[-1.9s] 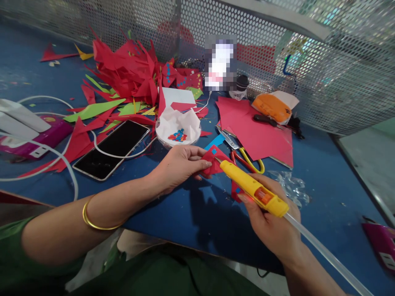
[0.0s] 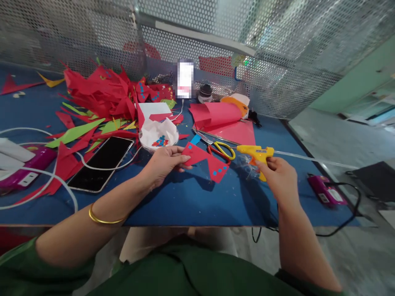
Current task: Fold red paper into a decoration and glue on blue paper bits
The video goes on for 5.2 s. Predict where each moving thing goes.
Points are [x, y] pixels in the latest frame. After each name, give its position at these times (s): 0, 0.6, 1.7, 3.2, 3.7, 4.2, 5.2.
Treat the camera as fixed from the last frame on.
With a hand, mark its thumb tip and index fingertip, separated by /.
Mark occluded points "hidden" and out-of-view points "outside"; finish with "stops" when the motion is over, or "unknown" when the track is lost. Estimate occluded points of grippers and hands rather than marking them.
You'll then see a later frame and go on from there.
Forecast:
folded red paper decoration with blue dots: [206, 160] [206, 165] [202, 168] [205, 163] [202, 161] [203, 161] [198, 157]
tiny blue paper bit: hidden hidden hidden [203, 147] [203, 158] [204, 158] [199, 158]
left hand: [193, 157]/[191, 156] [193, 163]/[194, 161] [192, 168]/[194, 164] [194, 163]/[194, 161] [195, 161]/[195, 160] [196, 160]/[189, 155] [197, 159]/[197, 161]
right hand: [254, 160]/[260, 158] [259, 161]/[262, 162] [160, 136]/[160, 141] [205, 148]/[204, 147] [205, 157]/[205, 159] [205, 159]/[204, 162] [203, 157]/[201, 160]

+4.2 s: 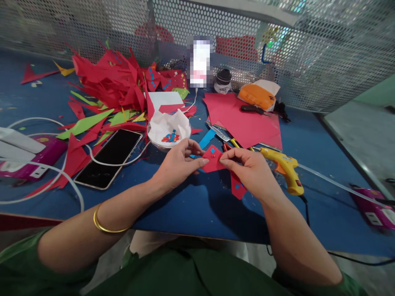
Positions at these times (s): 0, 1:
folded red paper decoration with blue dots: [219, 163] [213, 157]
left hand: [210, 161]/[202, 154] [211, 160]/[212, 162]

